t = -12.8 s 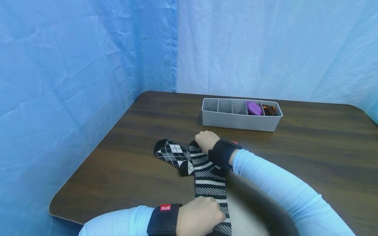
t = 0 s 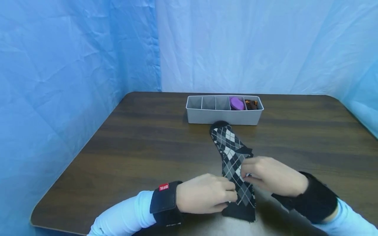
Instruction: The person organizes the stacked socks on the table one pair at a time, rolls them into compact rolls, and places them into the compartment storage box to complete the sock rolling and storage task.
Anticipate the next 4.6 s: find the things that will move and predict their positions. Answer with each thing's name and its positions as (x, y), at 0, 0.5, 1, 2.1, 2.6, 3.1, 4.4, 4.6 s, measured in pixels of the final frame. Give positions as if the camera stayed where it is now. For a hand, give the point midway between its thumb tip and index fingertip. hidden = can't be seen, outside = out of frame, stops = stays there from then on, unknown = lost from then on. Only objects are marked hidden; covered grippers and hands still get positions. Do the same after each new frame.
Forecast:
black and grey argyle sock: (235, 167) (236, 166) (239, 164) (234, 163) (233, 163) (233, 162) (230, 157) (230, 158)
left hand: (229, 203) (227, 208) (225, 199) (236, 205) (230, 199) (227, 192) (225, 190) (224, 188)
right hand: (241, 178) (241, 205) (247, 213) (246, 195) (242, 198) (244, 197) (240, 194) (241, 193)

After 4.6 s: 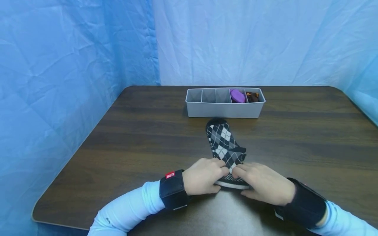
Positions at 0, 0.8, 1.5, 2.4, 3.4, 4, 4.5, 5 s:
black and white striped sock: (232, 184) (229, 183) (230, 177) (231, 179) (228, 179) (227, 178) stops
left hand: (220, 182) (218, 178) (222, 170) (219, 174) (219, 173) (220, 176) (220, 170) (222, 168)
right hand: (236, 187) (233, 182) (234, 171) (231, 181) (229, 179) (227, 173) (228, 178) (229, 176)

